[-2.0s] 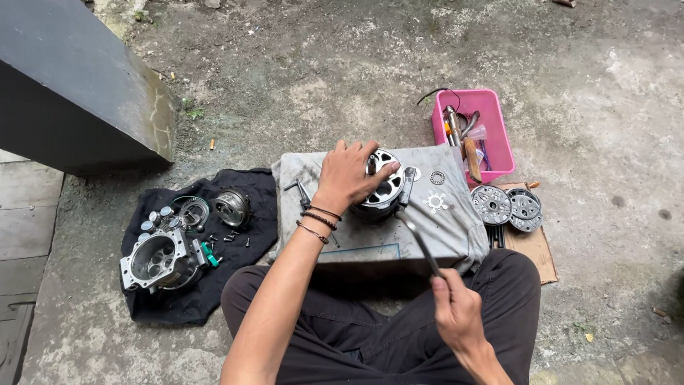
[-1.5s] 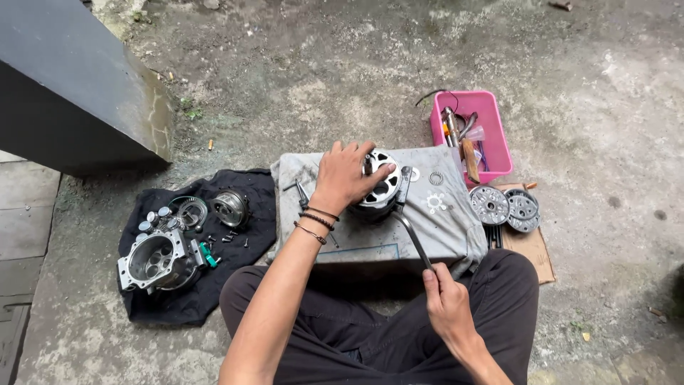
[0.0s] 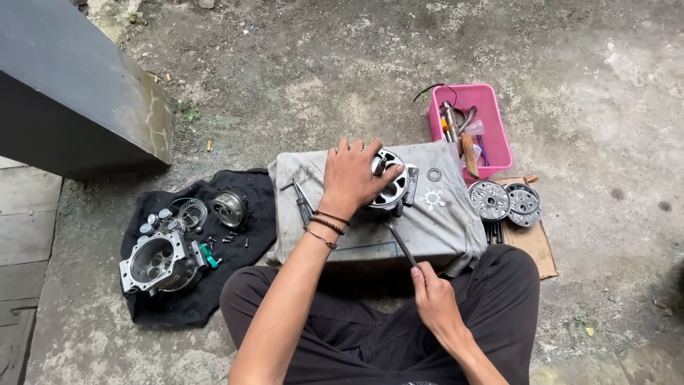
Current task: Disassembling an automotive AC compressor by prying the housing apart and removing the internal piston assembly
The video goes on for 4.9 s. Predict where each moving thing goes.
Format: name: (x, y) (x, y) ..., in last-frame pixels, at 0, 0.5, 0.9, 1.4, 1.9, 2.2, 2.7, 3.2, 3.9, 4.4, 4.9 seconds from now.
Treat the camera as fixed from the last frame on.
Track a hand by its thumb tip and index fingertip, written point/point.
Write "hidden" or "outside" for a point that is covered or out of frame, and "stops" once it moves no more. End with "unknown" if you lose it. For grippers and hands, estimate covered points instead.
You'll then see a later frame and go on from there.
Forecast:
metal AC compressor body with shaft: (383, 185) (383, 186) (377, 185) (368, 187) (362, 208) (360, 209) (366, 207) (370, 204) (360, 199) (363, 198) (367, 199)
large L-shaped steel bar: (409, 256) (414, 255) (434, 257) (447, 233) (437, 235) (436, 238) (443, 245) stops
left hand: (402, 167)/(375, 147) (403, 167)/(375, 149) (387, 162)/(368, 145) (349, 159)/(356, 155) (323, 173)/(330, 185) (318, 187)/(334, 184) (329, 174)/(329, 175) (360, 220)/(337, 172) (337, 184)/(338, 195) (350, 182)/(339, 210) (349, 182)/(336, 208)
right hand: (415, 272)/(415, 279) (418, 272)/(416, 270) (438, 277)/(435, 282) (451, 248)/(453, 241) (442, 246)/(445, 239) (440, 246)/(445, 237) (361, 252)/(403, 185) (372, 245)/(398, 187) (369, 221)/(385, 175) (380, 197)/(387, 173) (387, 187)/(392, 173)

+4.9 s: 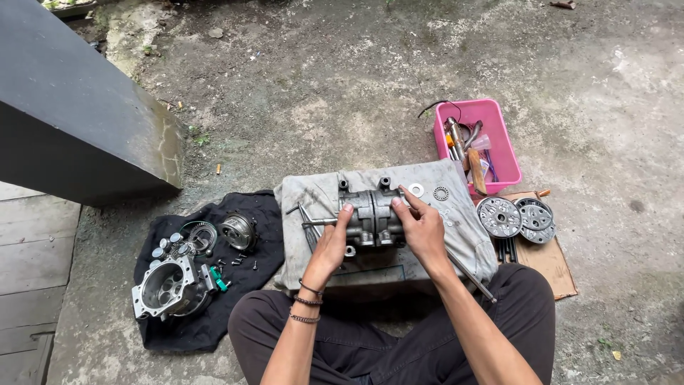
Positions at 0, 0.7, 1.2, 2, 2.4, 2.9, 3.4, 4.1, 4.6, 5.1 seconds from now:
large L-shaped steel bar: (454, 262) (454, 262) (454, 262) (453, 256) (453, 254) (469, 248) (454, 208) (455, 189) (448, 190) (449, 204)
black-handled screwdriver: (310, 232) (310, 232) (305, 238) (307, 259) (352, 211) (364, 202) (358, 200) (361, 190) (378, 195) (362, 197)
left hand: (354, 200)/(342, 225) (356, 212)/(351, 240) (310, 264)/(317, 228) (312, 257)/(313, 245) (350, 202)/(348, 184) (370, 196)/(369, 176) (382, 197)/(380, 175) (393, 189)/(385, 167) (400, 198)/(400, 180) (389, 203)/(392, 188)
right hand: (393, 203)/(398, 188) (400, 200)/(407, 187) (397, 201)/(408, 192) (453, 267)/(463, 254) (460, 267)/(467, 259) (476, 267)/(478, 260) (472, 232)/(464, 214) (461, 205)/(458, 194) (455, 201)/(448, 195) (464, 218)/(455, 211)

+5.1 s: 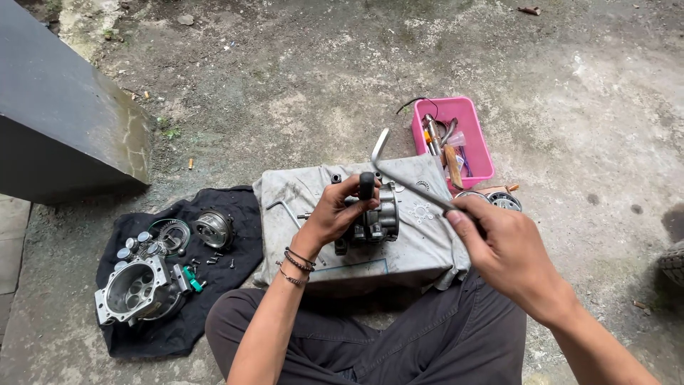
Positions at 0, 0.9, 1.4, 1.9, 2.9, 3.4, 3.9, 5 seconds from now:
large L-shaped steel bar: (440, 203) (420, 221) (446, 190) (426, 196) (434, 215) (446, 214) (432, 225) (479, 240)
right hand: (454, 217)/(445, 211) (430, 231)/(429, 217) (459, 213)/(446, 198) (437, 208)/(424, 205) (450, 227)/(453, 234) (457, 228)/(454, 223) (443, 235)/(446, 234) (481, 259)/(474, 265)

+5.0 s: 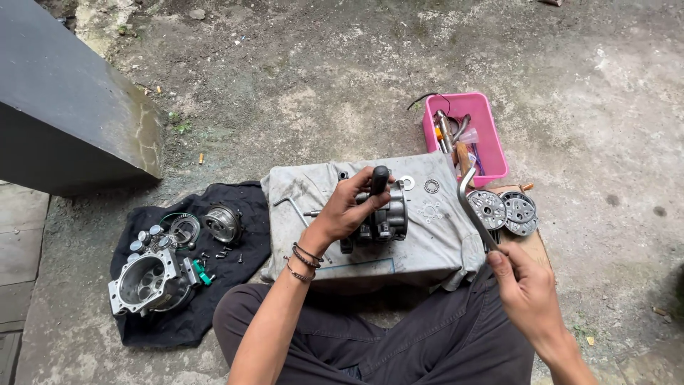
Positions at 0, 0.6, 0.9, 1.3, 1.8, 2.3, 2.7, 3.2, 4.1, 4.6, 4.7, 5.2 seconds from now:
large L-shaped steel bar: (486, 237) (459, 264) (448, 274) (444, 272) (442, 265) (441, 258) (449, 264) stops
black-handled screwdriver: (377, 187) (375, 188) (378, 187) (364, 176) (303, 188) (301, 215) (321, 204) (327, 217) (330, 232) (325, 212) (349, 198) (375, 180)
left hand: (391, 200)/(393, 179) (393, 191)/(391, 184) (402, 185)/(395, 178) (385, 164)/(384, 161) (299, 163)/(294, 151) (317, 210)/(314, 206) (348, 196)/(329, 200) (349, 208)/(332, 213) (360, 261)/(345, 214) (335, 214)/(337, 199) (359, 201)/(361, 189) (383, 180)/(384, 171)
right hand: (490, 257)/(483, 263) (463, 281)/(458, 286) (453, 292)/(448, 295) (447, 288)/(442, 295) (445, 281)/(439, 286) (442, 266)/(450, 260) (416, 224)/(422, 216) (389, 216)/(395, 198) (386, 227)/(409, 195) (385, 230)/(408, 193) (386, 230)/(408, 193) (383, 234)/(403, 196)

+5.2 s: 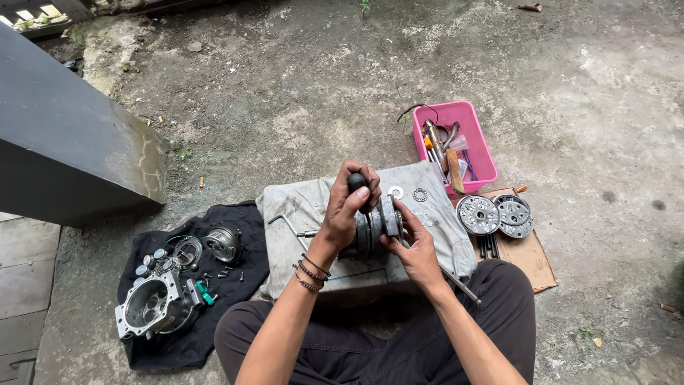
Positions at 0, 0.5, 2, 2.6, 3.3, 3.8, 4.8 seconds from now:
large L-shaped steel bar: (439, 267) (440, 266) (452, 243) (465, 234) (441, 242) (439, 249) (443, 253)
black-handled screwdriver: (359, 189) (379, 204) (379, 210) stops
left hand: (366, 189)/(368, 181) (384, 217)/(393, 206) (393, 222)/(390, 219) (393, 222)/(388, 219) (387, 223)/(387, 222) (390, 226)/(389, 220) (392, 224)/(392, 216)
right hand: (376, 241)/(395, 203) (438, 272)/(448, 254) (462, 261)/(457, 243) (473, 254)/(472, 238) (455, 261)/(455, 245) (450, 267)/(452, 252) (451, 268)/(450, 251)

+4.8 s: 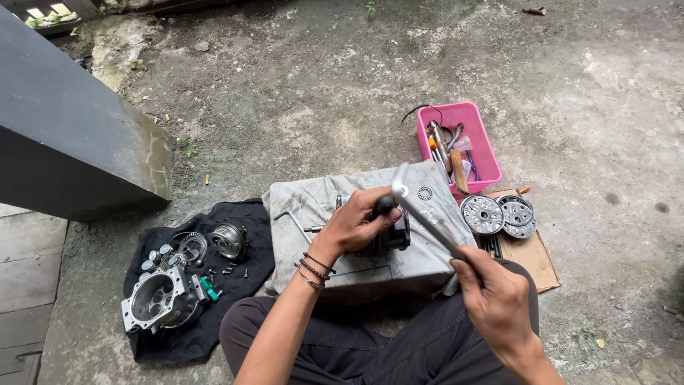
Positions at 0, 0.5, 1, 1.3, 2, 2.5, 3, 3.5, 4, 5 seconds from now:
metal AC compressor body with shaft: (376, 227) (376, 227) (376, 227) (376, 227) (376, 227) (376, 227) (364, 221) (367, 232) (360, 230) (357, 231)
large L-shaped steel bar: (448, 246) (470, 248) (467, 261) (453, 258) (433, 245) (427, 243) stops
black-handled screwdriver: (382, 209) (375, 202) (312, 168) (281, 206) (275, 225) (295, 218) (330, 212) (331, 231) (318, 249) (317, 256)
left hand: (397, 219)/(397, 212) (395, 204)/(390, 204) (321, 162)/(325, 156) (269, 190)/(276, 184) (291, 218)/(288, 230) (314, 211)/(303, 229) (359, 204)/(331, 225) (358, 240)/(345, 233) (349, 252)/(331, 233) (350, 264)/(327, 253)
right hand: (454, 263)/(454, 246) (473, 271)/(473, 258) (472, 281)/(473, 272) (457, 274)/(460, 266) (436, 252)/(440, 242) (418, 232)/(417, 225) (372, 212)/(381, 219) (379, 253)/(384, 231) (373, 264)/(387, 218) (365, 269)/(383, 223)

